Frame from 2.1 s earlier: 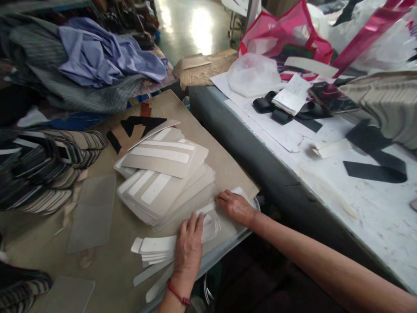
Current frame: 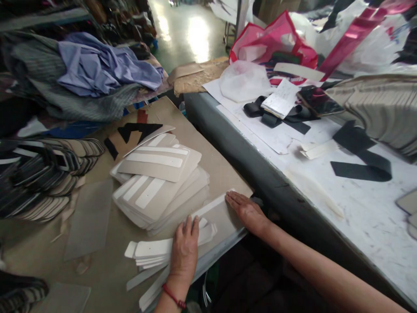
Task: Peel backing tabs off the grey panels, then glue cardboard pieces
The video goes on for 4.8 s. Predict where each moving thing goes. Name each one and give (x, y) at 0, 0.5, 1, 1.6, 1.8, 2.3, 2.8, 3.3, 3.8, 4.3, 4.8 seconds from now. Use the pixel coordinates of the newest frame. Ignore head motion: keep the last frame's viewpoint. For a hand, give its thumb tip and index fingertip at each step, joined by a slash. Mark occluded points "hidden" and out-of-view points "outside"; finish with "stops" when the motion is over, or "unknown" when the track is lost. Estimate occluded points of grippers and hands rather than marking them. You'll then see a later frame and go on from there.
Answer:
bundle of white strips: (166, 250) (165, 253) (160, 265) (160, 264) (158, 266) (157, 267) outside outside outside outside (183, 312)
narrow white strip: (212, 205) (204, 210) stops
wide white strip: hidden hidden hidden hidden hidden hidden hidden hidden hidden (202, 286) (220, 248)
left hand: (187, 235)/(196, 218) (180, 244)/(192, 223) (176, 255)/(187, 230) (174, 257)/(186, 230) (174, 258)/(186, 230) (177, 256)/(187, 229) (167, 279)/(172, 269) outside outside outside (196, 310)/(192, 291)
right hand: (235, 206)/(225, 198) (235, 197)/(230, 194) (231, 193)/(229, 193) (232, 197)/(226, 197) (232, 198)/(226, 198) (233, 199)/(228, 200) (230, 202)/(222, 197) (187, 297)/(202, 285) (208, 279)/(225, 292) (201, 288)/(213, 292) (203, 237)/(208, 243)

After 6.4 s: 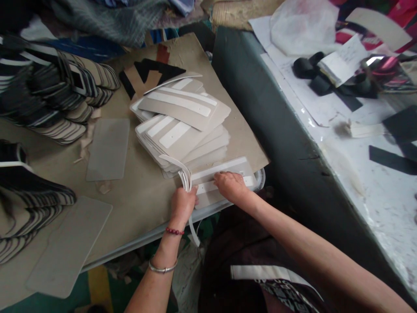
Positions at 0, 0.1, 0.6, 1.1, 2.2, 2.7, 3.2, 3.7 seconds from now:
bundle of white strips: (186, 180) (186, 180) (186, 180) (179, 187) (185, 220) stops
left hand: (196, 186)/(194, 194) (196, 187)/(195, 194) (197, 187)/(194, 192) (192, 191)/(191, 197) (200, 205)/(209, 187) stops
right hand: (216, 182)/(216, 183) (216, 182)/(216, 183) (216, 181)/(216, 183) (217, 181)/(214, 182) (248, 172)/(248, 172) (247, 171)/(247, 170) (246, 170)/(246, 169) (248, 159)/(248, 155)

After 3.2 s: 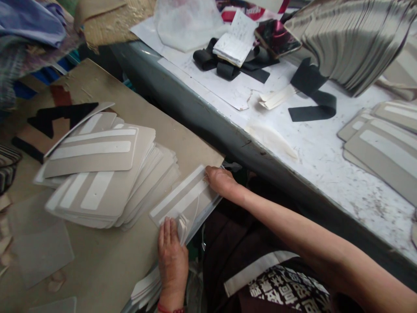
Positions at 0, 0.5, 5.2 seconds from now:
wide white strip: (186, 200) (188, 201) (368, 137)
right hand: (206, 178)/(207, 175) (200, 168)/(200, 162) outside

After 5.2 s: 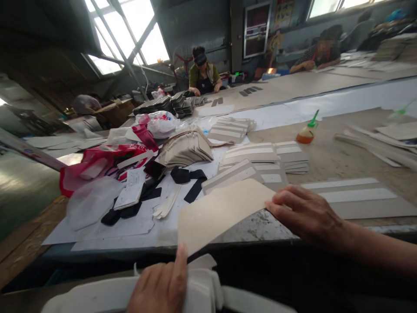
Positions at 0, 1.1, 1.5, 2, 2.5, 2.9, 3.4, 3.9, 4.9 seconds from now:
bundle of white strips: hidden outside (222, 312) (235, 305) (177, 303) (188, 246) (186, 244) stops
grey rectangular panel: (225, 211) (240, 221) stops
narrow white strip: hidden (210, 281) (214, 275) (230, 262) (239, 213) (230, 203) (230, 203) stops
right hand: (273, 211)/(265, 215) (209, 278)/(211, 281) (205, 284)/(212, 287) (218, 254)/(222, 251) (225, 210)/(232, 217) (214, 208)/(221, 212) (215, 208)/(220, 212) (217, 207)/(218, 212) (217, 207)/(223, 207)

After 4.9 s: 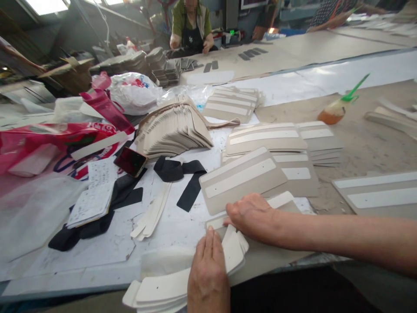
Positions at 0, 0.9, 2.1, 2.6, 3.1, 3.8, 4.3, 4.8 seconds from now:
bundle of white strips: (184, 285) (226, 252) hidden hidden (228, 248) (187, 281) outside outside
narrow white strip: (250, 211) (243, 214) (239, 215) (240, 212) (245, 211) (249, 211) stops
right hand: (228, 221)/(234, 217) (266, 203)/(272, 205) (280, 195)/(286, 200) (279, 195)/(289, 199) (296, 191)/(297, 192) (218, 215)/(206, 196) (211, 242)/(204, 234) unknown

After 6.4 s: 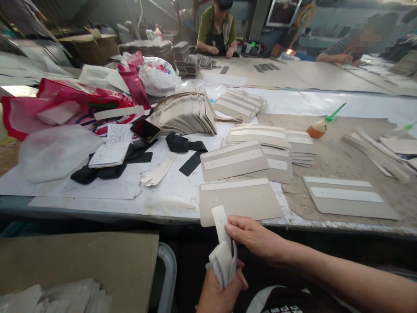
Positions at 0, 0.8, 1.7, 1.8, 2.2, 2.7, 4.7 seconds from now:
bundle of white strips: (223, 265) (197, 235) (200, 233) (200, 233) (199, 230) (193, 228) hidden
wide white strip: (223, 235) (234, 197) (235, 197) (235, 197) (235, 197) (236, 196) (236, 194)
left hand: (241, 269)/(243, 266) (212, 231)/(220, 217) (211, 230)/(219, 215) (211, 231)/(220, 215) (210, 228)/(221, 214) (206, 222)/(220, 210) unknown
right hand: (222, 225)/(226, 239) (217, 196)/(220, 196) (217, 196)/(219, 196) (217, 196)/(219, 196) (218, 198)/(218, 196) (260, 198)/(262, 202) (268, 191)/(265, 188)

